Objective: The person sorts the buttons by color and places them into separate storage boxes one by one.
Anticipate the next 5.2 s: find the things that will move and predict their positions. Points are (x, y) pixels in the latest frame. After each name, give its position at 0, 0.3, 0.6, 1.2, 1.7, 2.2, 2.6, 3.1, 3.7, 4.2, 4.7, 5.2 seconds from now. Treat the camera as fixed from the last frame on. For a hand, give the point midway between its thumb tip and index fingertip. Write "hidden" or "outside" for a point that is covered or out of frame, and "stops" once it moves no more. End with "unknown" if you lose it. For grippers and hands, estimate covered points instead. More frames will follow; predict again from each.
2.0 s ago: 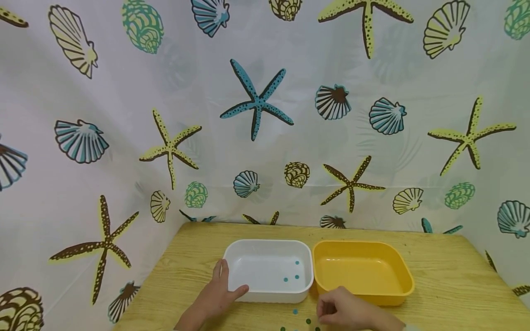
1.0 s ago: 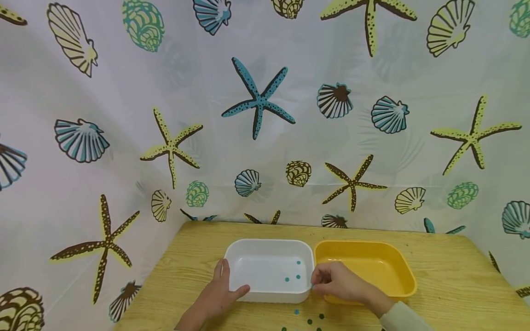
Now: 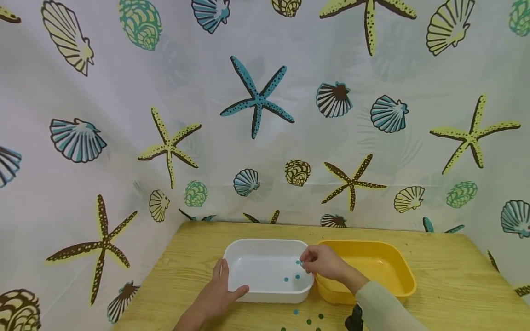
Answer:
right hand: (284, 253) (283, 251) (282, 249) (283, 247) (283, 244) (284, 248) (284, 262) (284, 296) (279, 310) (275, 313) stops

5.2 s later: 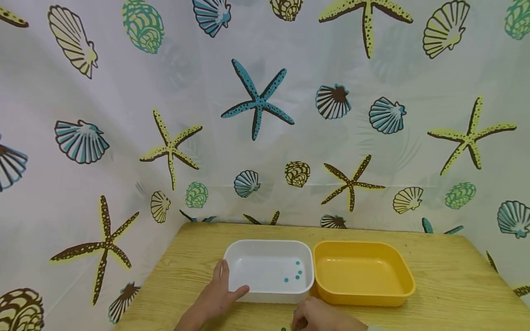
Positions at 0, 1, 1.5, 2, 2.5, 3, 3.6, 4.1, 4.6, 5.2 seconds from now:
small blue button: hidden hidden (309, 295) (311, 284) (313, 284) (306, 277) (301, 274) (298, 268) (297, 262) (297, 258)
right hand: (275, 316) (282, 302) (291, 281) (293, 271) (295, 272) (288, 266) (283, 263) (281, 258) (280, 253) (279, 249)

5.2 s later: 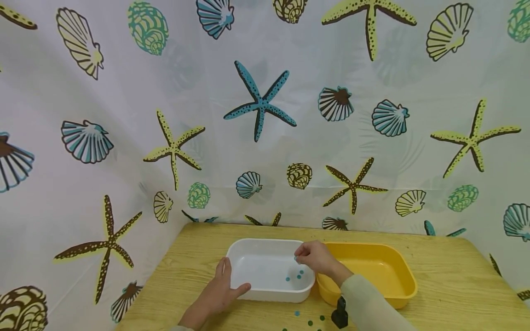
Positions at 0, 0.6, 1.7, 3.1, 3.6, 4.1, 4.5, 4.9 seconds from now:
small blue button: (296, 258) (293, 269) stops
right hand: (279, 248) (278, 247) (282, 267) (280, 301) (279, 302) (279, 302) (280, 306) (282, 309)

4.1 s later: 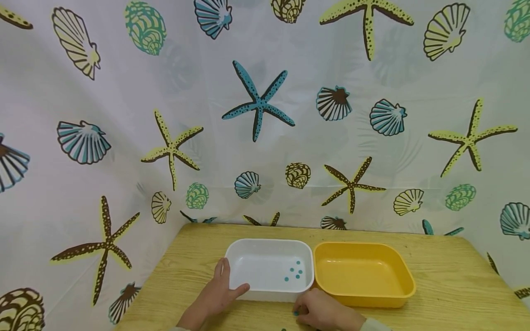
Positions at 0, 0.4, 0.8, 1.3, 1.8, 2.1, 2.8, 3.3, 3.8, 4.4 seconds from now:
small blue button: (296, 314) (296, 315) (296, 318) (297, 319) (297, 321) (297, 322) (296, 321) (298, 312) (297, 288) (294, 279)
right hand: (278, 302) (279, 306) (281, 309) (282, 309) (281, 309) (281, 310) (279, 306) (279, 296) (280, 274) (278, 267)

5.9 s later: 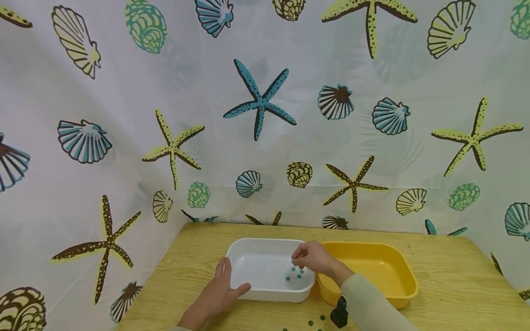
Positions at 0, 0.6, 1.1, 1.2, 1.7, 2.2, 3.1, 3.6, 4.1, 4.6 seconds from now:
right hand: (276, 251) (277, 245) (277, 242) (277, 242) (282, 242) (297, 248) (346, 254) (372, 257) (377, 261) (375, 265)

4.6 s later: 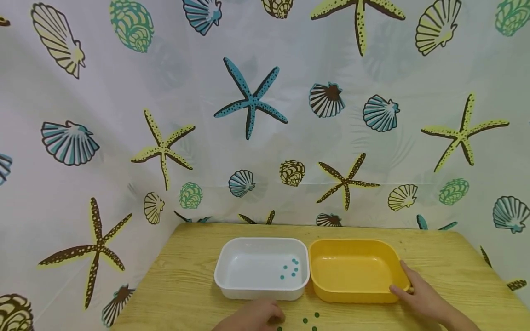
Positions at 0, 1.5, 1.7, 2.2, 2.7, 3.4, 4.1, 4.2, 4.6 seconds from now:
small dark green button: (280, 328) (282, 328) (288, 325) (307, 312) (318, 282) (332, 276) (334, 271) (334, 270) (333, 267)
left hand: (268, 311) (268, 314) (273, 311) (290, 301) (300, 270) (312, 266) (314, 261) (314, 260) (313, 257)

